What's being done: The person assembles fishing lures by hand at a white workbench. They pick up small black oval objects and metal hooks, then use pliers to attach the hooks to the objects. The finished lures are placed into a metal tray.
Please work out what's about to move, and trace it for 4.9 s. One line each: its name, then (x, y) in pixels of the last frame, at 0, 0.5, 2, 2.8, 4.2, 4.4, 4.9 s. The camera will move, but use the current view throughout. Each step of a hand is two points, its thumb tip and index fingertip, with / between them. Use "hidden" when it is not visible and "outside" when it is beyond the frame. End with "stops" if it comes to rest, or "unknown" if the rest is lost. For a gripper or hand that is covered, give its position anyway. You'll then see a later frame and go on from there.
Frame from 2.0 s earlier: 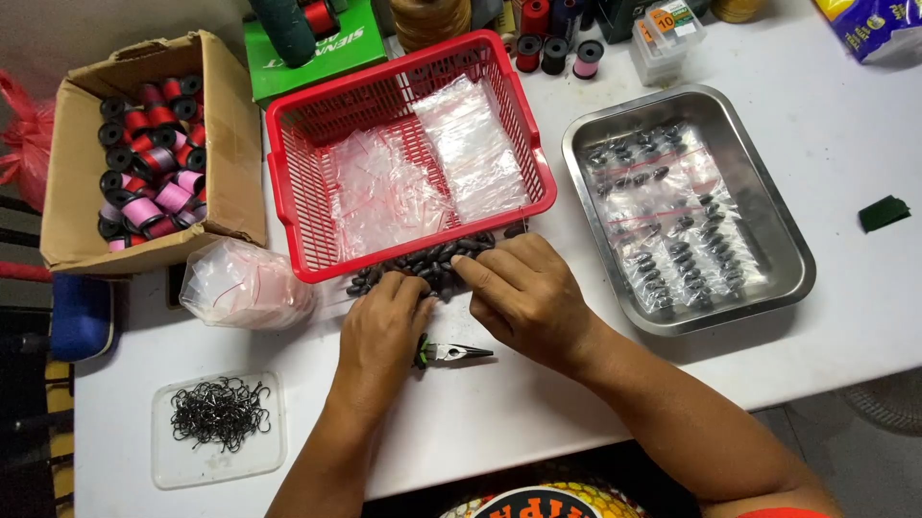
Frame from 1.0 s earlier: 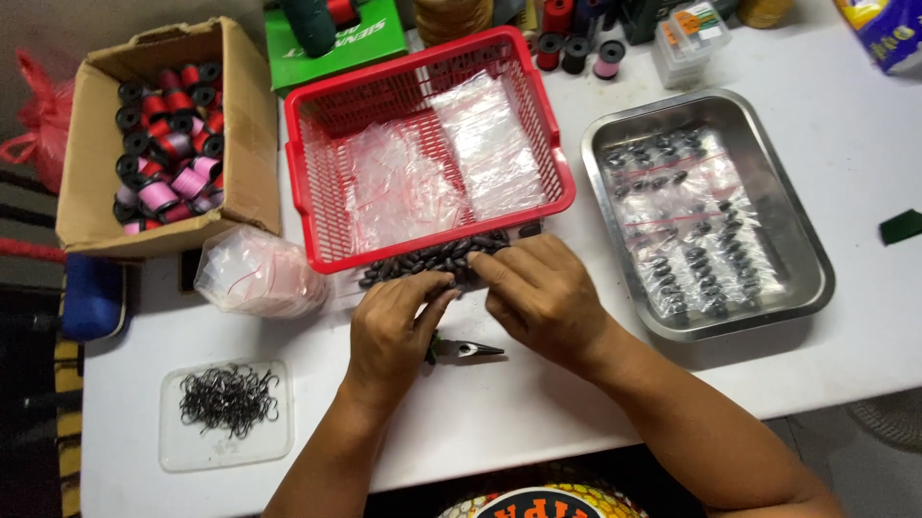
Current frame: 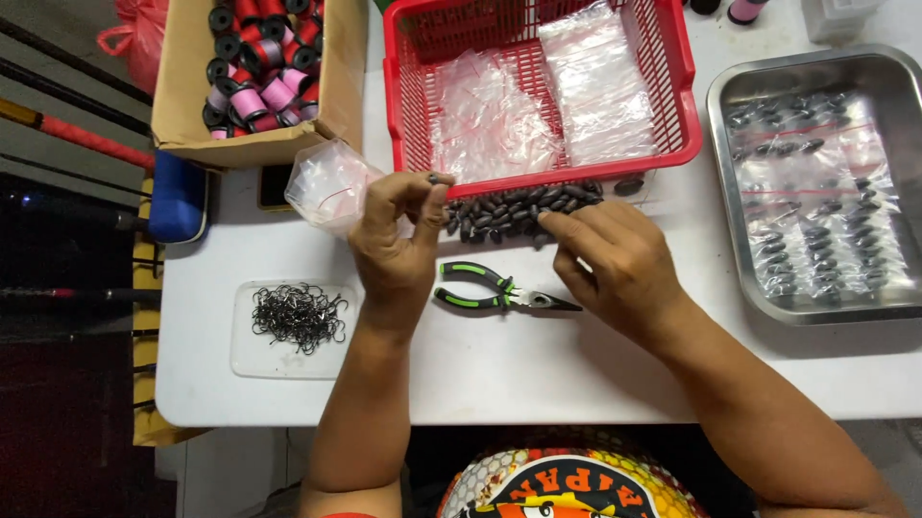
small black oval sinker: (436, 180) (397, 192) (542, 168) (574, 191) (584, 197) stops
left hand: (441, 188)/(431, 186) (411, 190)/(391, 188) (555, 175)/(544, 159) (581, 193)/(574, 183) (588, 203)/(581, 186) stops
right hand: (567, 233)/(540, 220) (593, 208)/(569, 191) (619, 191)/(594, 158) (633, 202)/(608, 191) (617, 198)/(610, 189) (629, 187)/(618, 186) (623, 189)/(613, 184)

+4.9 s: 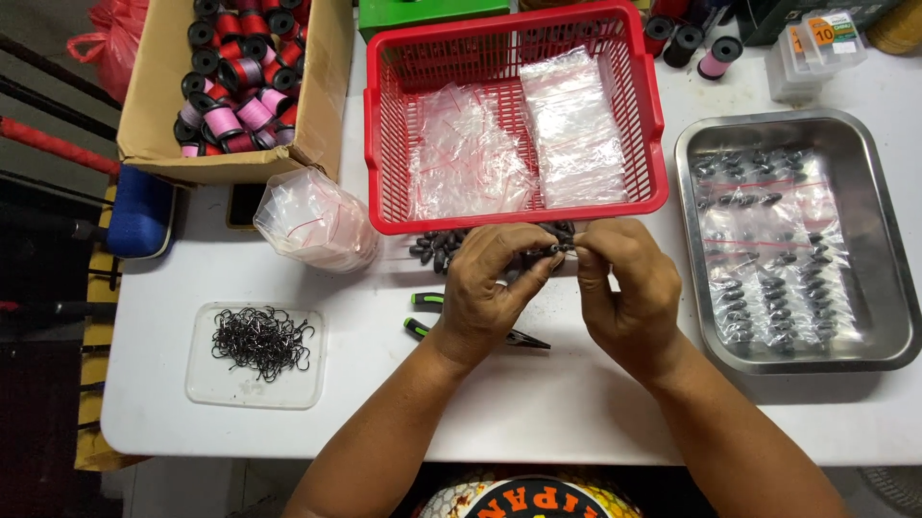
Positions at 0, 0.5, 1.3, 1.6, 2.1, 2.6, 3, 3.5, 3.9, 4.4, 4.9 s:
right hand: (588, 245)/(579, 239) (586, 247)/(579, 239) (578, 245)/(569, 241) (594, 241)/(587, 236) (572, 246)/(568, 246) (610, 249)/(602, 252) (592, 249)/(586, 254) (573, 256)/(573, 257) (571, 252)/(571, 253) (576, 252)/(578, 253) (592, 252)/(590, 251)

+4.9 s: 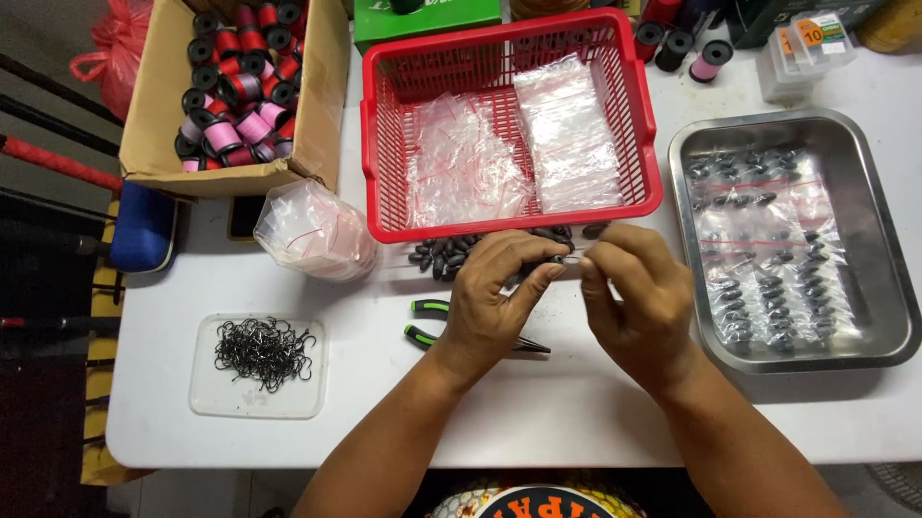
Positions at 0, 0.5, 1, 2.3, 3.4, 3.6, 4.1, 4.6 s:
right hand: (588, 257)/(586, 255) (598, 261)/(595, 257) (579, 254)/(577, 256) (573, 264)/(571, 266) (575, 260)/(574, 262) (588, 259)/(586, 261) (566, 256)/(565, 263) (569, 259)/(568, 263)

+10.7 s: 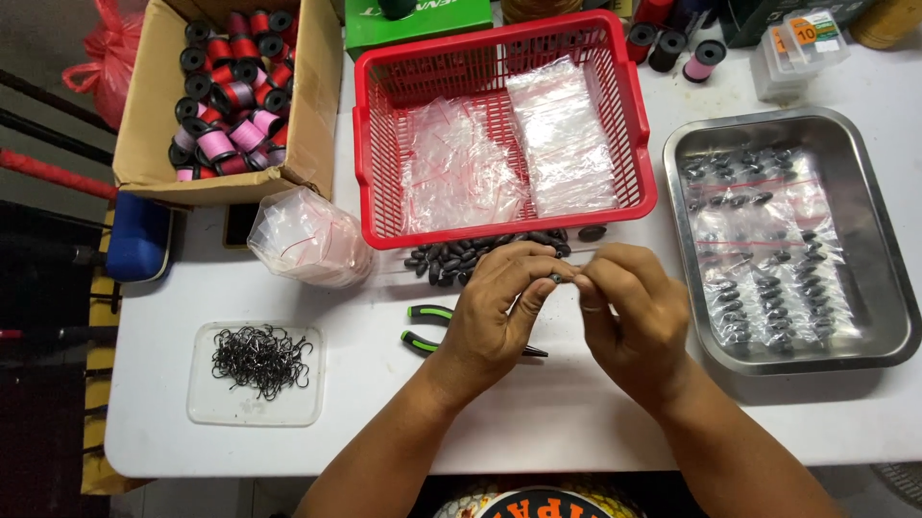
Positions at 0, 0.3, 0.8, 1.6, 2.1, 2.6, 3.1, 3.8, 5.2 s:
left hand: (552, 279)/(572, 274) (559, 279)/(568, 259) (558, 282)/(553, 266) (559, 282)/(550, 269) (561, 279)/(551, 268) (559, 285)/(556, 271) (561, 285)/(558, 270) (560, 285)/(556, 271) (555, 286)/(566, 276)
right hand: (583, 274)/(581, 273) (577, 273)/(574, 273) (586, 274)/(582, 276) (570, 275)/(571, 278) (578, 277)/(576, 276) (575, 282)/(573, 277) (588, 278)/(587, 274) (587, 277)/(586, 277) (563, 276)/(566, 276)

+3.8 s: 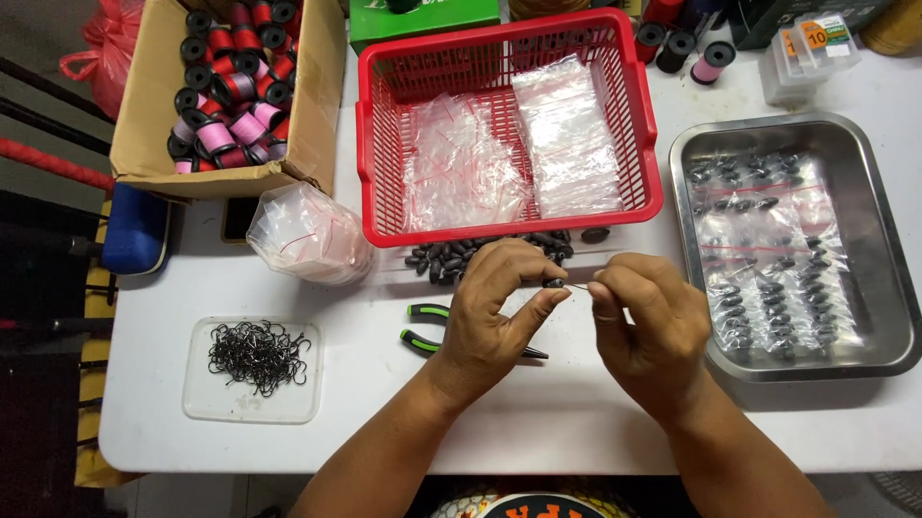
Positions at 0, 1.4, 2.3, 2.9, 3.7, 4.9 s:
left hand: (566, 288)/(562, 274) (562, 289)/(573, 279) (561, 288)/(573, 286) (548, 285)/(569, 299) (544, 282)/(562, 300) (543, 280)/(559, 311)
right hand: (594, 281)/(593, 281) (570, 279)/(573, 279) (566, 285)/(572, 285) (592, 295)/(595, 288) (577, 294)/(580, 296) (581, 290)/(580, 292)

